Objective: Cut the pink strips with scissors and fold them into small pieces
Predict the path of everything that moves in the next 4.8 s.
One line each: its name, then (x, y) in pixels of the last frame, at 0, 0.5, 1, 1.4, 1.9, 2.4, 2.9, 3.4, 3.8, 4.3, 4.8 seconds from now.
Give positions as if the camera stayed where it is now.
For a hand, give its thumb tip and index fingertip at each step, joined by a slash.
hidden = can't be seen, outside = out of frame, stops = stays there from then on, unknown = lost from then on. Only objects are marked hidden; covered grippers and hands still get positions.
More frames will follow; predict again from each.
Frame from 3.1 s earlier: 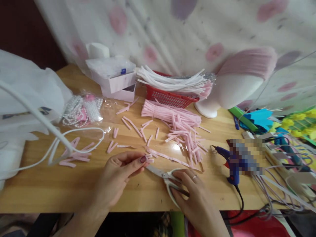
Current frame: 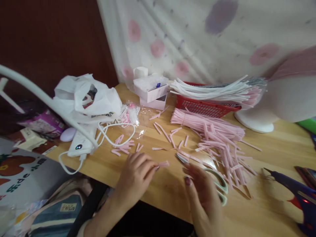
short pink strip: (163, 164) (175, 168) (173, 171) hidden hidden hidden hidden hidden hidden hidden hidden
pair of short pink strips: (139, 148) (139, 148) (139, 148) (167, 164) (167, 172) stops
pair of short pink strips: hidden hidden hidden (134, 147) (148, 158) (152, 160) (151, 159) (162, 167) stops
pair of short pink strips: hidden hidden hidden hidden hidden hidden (142, 151) (141, 151) (140, 150) (142, 152) (147, 163)
left hand: (154, 164)/(156, 168) (144, 160)/(147, 153) (142, 163)/(152, 160) (130, 155)/(135, 151) (138, 155)/(142, 153) (149, 165)/(157, 163) (143, 157)/(145, 155) (142, 159)/(147, 155) (135, 155)/(139, 153) (136, 155)/(141, 154) (139, 161)/(146, 159)
right hand: (185, 179)/(187, 167) (171, 166)/(170, 159) (182, 178)/(179, 165) (172, 177)/(169, 165) (179, 176)/(177, 167) (183, 178)/(181, 169) (193, 178)/(196, 171) (206, 186)/(197, 185) (220, 191)/(209, 201) (212, 187)/(202, 200) (187, 183)/(185, 194)

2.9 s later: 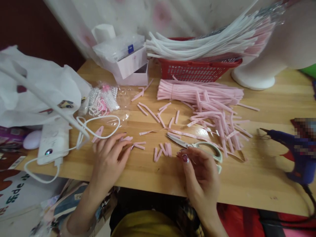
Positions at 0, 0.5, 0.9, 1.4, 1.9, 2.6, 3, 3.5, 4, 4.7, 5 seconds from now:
pair of short pink strips: (139, 145) (151, 152) (151, 152) (151, 152) (151, 152) hidden hidden hidden hidden hidden hidden
pair of short pink strips: (126, 140) (125, 140) (124, 140) (125, 142) (135, 151) (149, 159) stops
small bunch of short pink strips: hidden hidden hidden hidden (131, 141) (129, 143) (128, 143) (143, 149) stops
pair of short pink strips: (98, 134) (98, 134) (98, 134) (98, 134) (98, 134) (98, 134) (98, 134) (98, 134) (98, 134) (126, 155) (125, 149)
left hand: (129, 146)/(131, 143) (128, 148)/(132, 144) (119, 146)/(123, 143) (119, 146)/(124, 144) (124, 151)/(132, 148) (127, 153)/(133, 150) (124, 150)/(125, 139) (132, 160)/(136, 148) (109, 156)/(110, 145) (118, 157)/(119, 156) (114, 153)/(115, 154)
right hand: (186, 158)/(189, 150) (199, 165)/(190, 166) (216, 169)/(203, 181) (206, 165)/(196, 180) (180, 165)/(178, 176) (175, 166)/(173, 174) (175, 165)/(173, 173) (176, 165)/(174, 173) (174, 166)/(172, 171) (177, 164)/(173, 162) (177, 165)/(174, 163)

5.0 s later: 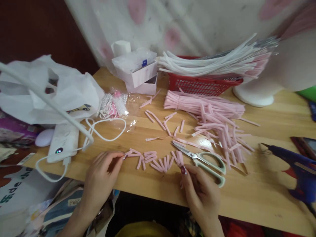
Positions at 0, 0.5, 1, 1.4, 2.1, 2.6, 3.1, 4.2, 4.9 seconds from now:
small pink pipe-cleaner piece: hidden (159, 149) (178, 155) (184, 157) (180, 158) (180, 153) (183, 154) (178, 168) (182, 169)
left hand: (121, 156)/(122, 158) (154, 151)/(161, 136) (172, 157)/(184, 145) (173, 157)/(189, 145) (175, 150)/(175, 161) (186, 154)/(182, 156) (184, 144)/(181, 151) (172, 168)/(181, 169) (176, 173)/(178, 179)

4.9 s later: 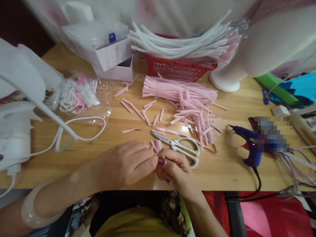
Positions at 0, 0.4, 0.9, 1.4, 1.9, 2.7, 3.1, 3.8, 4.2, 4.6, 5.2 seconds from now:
small pink pipe-cleaner piece: (157, 158) (154, 170) (159, 168) (163, 166) (164, 167) (165, 168) (165, 160) (161, 159) (165, 169) (161, 163) (163, 156)
left hand: (150, 164)/(155, 168) (149, 166)/(145, 177) (161, 157)/(162, 164) (157, 163)/(152, 176) (160, 157)/(159, 164) (163, 168)/(156, 181) (166, 162)/(157, 174) (153, 158)/(157, 165) (153, 164)/(149, 182) (149, 161)/(149, 174) (160, 156)/(160, 158)
right hand: (158, 157)/(162, 174) (161, 174)/(162, 186) (166, 157)/(173, 169) (165, 162)/(171, 177) (169, 163)/(176, 176) (172, 170)/(169, 182) (177, 155)/(174, 172) (166, 154)/(165, 168) (173, 161)/(169, 183) (203, 147)/(199, 176) (171, 154)/(170, 172)

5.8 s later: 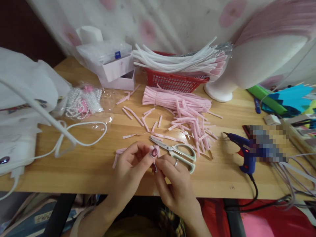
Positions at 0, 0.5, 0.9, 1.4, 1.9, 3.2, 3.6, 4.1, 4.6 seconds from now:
small pink pipe-cleaner piece: (155, 151) (155, 159) (156, 164) (157, 163) (163, 158) (157, 161) (156, 158) (158, 162) (157, 162)
left hand: (156, 150)/(151, 156) (155, 157)/(151, 159) (153, 154)/(149, 160) (161, 154)/(154, 162) (161, 157)/(164, 168) (154, 157)/(159, 155) (152, 158)/(159, 152) (152, 162)/(168, 154) (152, 160)/(164, 156)
right hand: (157, 168)/(152, 174) (161, 165)/(159, 181) (158, 171)/(153, 184) (154, 169)/(152, 186) (169, 162)/(163, 179) (160, 169)/(159, 179) (161, 167)/(156, 173) (161, 168)/(154, 171) (161, 167)/(160, 175)

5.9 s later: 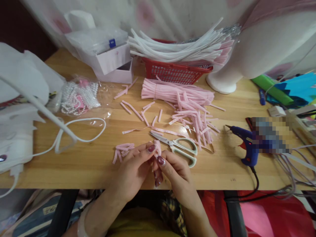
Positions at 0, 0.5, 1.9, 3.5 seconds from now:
left hand: (157, 144)/(157, 160) (156, 143)/(156, 154) (153, 137)/(155, 137) (133, 159)/(148, 154)
right hand: (159, 158)/(154, 174) (159, 155)/(151, 168) (157, 159)/(151, 170) (173, 126)/(168, 130)

